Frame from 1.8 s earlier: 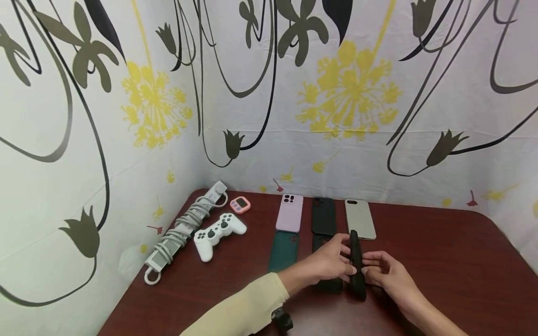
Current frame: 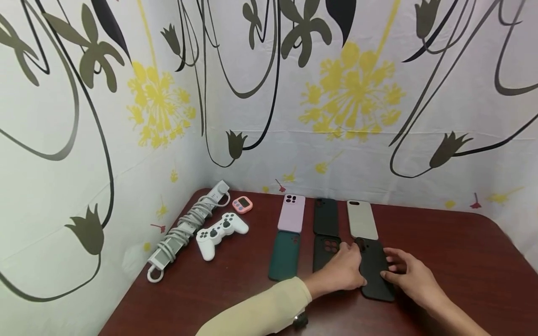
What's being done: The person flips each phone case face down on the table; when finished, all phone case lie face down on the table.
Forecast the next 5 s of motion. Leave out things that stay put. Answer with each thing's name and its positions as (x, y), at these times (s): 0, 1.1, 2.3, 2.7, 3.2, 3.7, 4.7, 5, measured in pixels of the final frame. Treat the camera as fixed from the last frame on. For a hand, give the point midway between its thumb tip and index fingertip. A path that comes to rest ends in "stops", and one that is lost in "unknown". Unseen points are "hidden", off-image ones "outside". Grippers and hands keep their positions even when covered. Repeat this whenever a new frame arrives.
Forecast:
dark gray phone case with printed design: (327, 260) (327, 260) (328, 264) (329, 265) (336, 266) (338, 266) (325, 264) (321, 263)
left hand: (368, 262) (349, 248) (324, 255) (328, 255) (338, 255) (343, 254) (332, 249) (325, 247)
right hand: (387, 259) (380, 251) (342, 257) (345, 253) (356, 250) (362, 244) (342, 247) (336, 252)

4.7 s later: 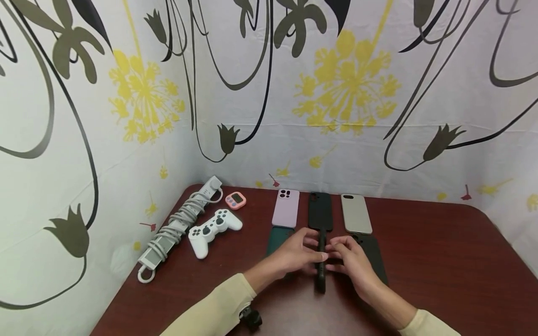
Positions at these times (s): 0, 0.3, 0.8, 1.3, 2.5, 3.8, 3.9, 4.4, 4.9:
left hand: (328, 244) (320, 242) (313, 243) (316, 245) (317, 253) (312, 243) (303, 239) (270, 240) (276, 241)
right hand: (338, 242) (331, 247) (327, 254) (337, 248) (336, 253) (327, 241) (323, 240) (296, 252) (293, 249)

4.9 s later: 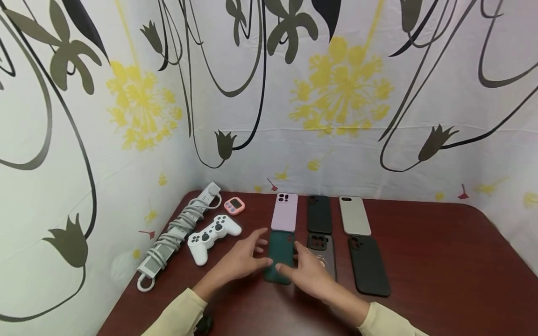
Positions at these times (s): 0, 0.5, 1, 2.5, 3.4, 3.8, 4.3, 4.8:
teal green phone case: (280, 257) (280, 257) (280, 256) (287, 259) (275, 256) (271, 255) (270, 252) (273, 251)
left hand: (275, 245) (278, 245) (278, 242) (294, 250) (280, 246) (270, 246) stops
right hand: (292, 252) (292, 251) (293, 248) (310, 240) (291, 240) (287, 246) (290, 244) (291, 245)

